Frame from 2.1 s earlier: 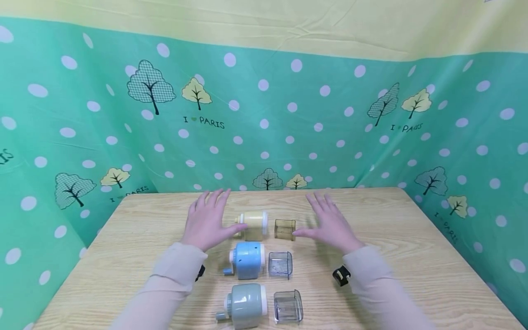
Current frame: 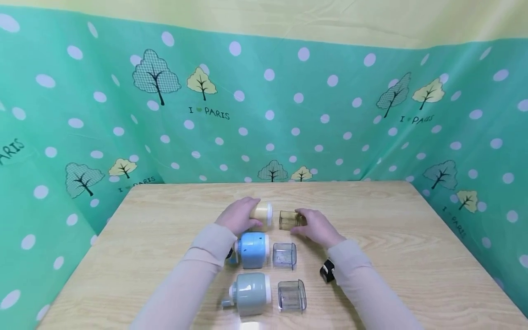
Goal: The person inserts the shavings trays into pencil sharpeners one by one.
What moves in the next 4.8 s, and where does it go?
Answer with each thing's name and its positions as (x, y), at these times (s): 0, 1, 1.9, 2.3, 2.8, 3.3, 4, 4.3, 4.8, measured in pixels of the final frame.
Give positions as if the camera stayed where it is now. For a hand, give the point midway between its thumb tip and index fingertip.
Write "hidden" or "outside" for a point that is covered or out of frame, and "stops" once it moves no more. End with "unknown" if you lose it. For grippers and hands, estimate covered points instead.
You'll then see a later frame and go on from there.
clear amber shavings tray: (290, 220) hidden (288, 220) (285, 221) (282, 222) (279, 223) stops

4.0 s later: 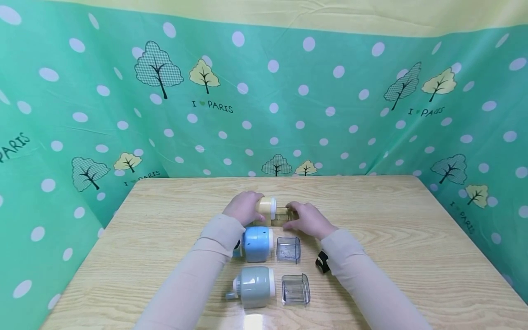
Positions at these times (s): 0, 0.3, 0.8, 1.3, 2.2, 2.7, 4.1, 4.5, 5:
right hand: (282, 217) (280, 217) (278, 217) (276, 217) (272, 217) (272, 217) (269, 219) stops

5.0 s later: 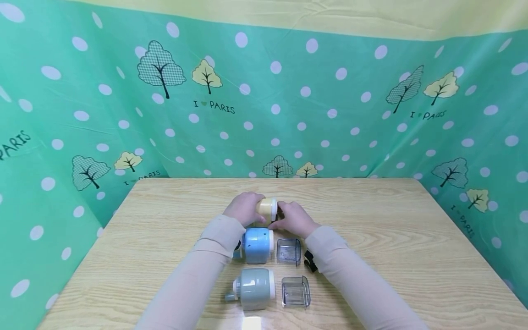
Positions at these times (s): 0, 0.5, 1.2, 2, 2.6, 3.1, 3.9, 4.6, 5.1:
left hand: (262, 213) (262, 213) (263, 212) (259, 208) (260, 210) (263, 220) (267, 233) (264, 241) (263, 243)
right hand: (267, 222) (267, 221) (267, 221) (270, 217) (276, 221) (282, 236) (287, 249) (289, 254) (289, 254)

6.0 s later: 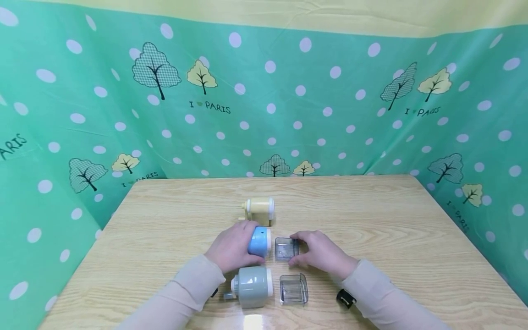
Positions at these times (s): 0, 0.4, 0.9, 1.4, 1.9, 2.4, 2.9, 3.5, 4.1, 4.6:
clear bluish shavings tray: (286, 249) (286, 249) (287, 250) (283, 248) (279, 248) (277, 248) (274, 248) (273, 248) (271, 250) (269, 252)
right hand: (287, 252) (287, 252) (286, 252) (281, 251) (277, 251) (273, 249) (270, 250) (267, 250) stops

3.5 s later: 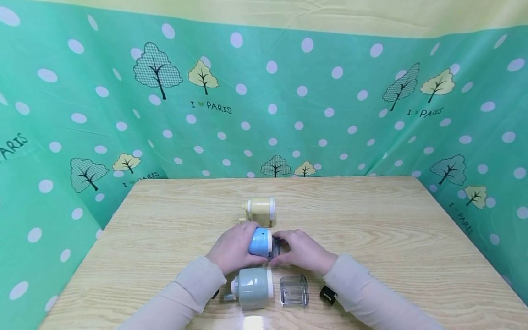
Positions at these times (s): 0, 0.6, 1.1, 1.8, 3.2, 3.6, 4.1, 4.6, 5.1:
clear bluish shavings tray: (274, 249) (272, 251) (270, 253) (268, 255) (266, 257) (263, 258) (260, 259) stops
left hand: (260, 247) (260, 248) (260, 248) (261, 248) (262, 249) (263, 247) (264, 241) (259, 237) (256, 241)
right hand: (268, 252) (266, 253) (264, 250) (263, 251) (262, 252) (263, 250) (266, 244) (270, 240) (278, 241)

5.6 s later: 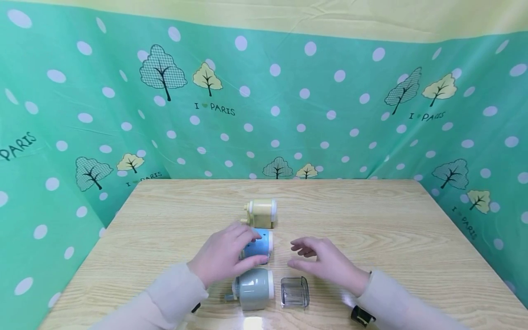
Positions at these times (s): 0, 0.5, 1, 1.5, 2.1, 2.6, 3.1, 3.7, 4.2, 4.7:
clear smoky gray shavings tray: (295, 291) (295, 291) (295, 291) (295, 291) (295, 292) (295, 292) (295, 292) (289, 291) (284, 291) (281, 291)
left hand: (261, 251) (268, 268) (271, 276) (269, 281) (269, 288) (266, 292) stops
right hand: (287, 255) (290, 273) (295, 290) (295, 296) (296, 298) (295, 298) (296, 297) (290, 296) (284, 296) (280, 295)

